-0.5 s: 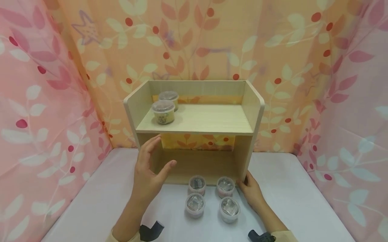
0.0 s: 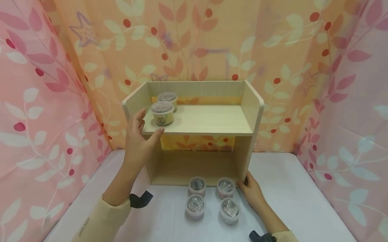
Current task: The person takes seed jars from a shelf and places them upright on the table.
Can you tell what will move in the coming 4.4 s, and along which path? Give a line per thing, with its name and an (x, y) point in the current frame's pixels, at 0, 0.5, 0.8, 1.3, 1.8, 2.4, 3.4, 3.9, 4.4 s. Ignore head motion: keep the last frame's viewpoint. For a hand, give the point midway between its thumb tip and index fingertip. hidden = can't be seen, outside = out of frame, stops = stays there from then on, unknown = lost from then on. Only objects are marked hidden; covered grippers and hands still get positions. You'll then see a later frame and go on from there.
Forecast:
clear lidded seed jar with yellow label: (162, 114) (163, 113) (163, 113) (163, 115) (161, 119) (156, 148) (160, 174) (162, 185) (163, 192)
left hand: (153, 119) (156, 105) (158, 105) (159, 107) (156, 112) (150, 145) (154, 174) (159, 184) (161, 190)

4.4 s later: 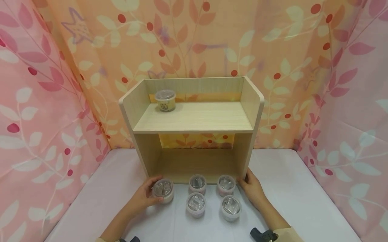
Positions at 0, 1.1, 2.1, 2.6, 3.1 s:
left hand: (161, 189) (160, 187) (155, 168) (149, 114) (154, 64)

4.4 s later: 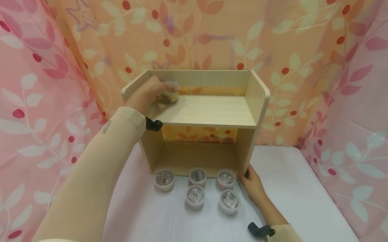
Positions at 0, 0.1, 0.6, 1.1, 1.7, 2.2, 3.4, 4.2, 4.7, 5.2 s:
clear lidded seed jar with yellow label: (170, 92) (170, 93) (169, 93) (168, 88) (166, 102) (154, 116) (150, 165) (155, 180) (155, 189) (158, 197)
left hand: (173, 85) (174, 87) (170, 88) (168, 81) (164, 94) (153, 110) (148, 164) (153, 179) (153, 189) (158, 197)

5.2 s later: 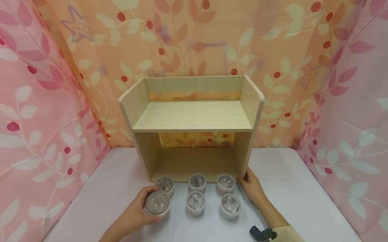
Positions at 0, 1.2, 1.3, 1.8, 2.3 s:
left hand: (158, 205) (158, 212) (158, 212) (155, 209) (149, 198)

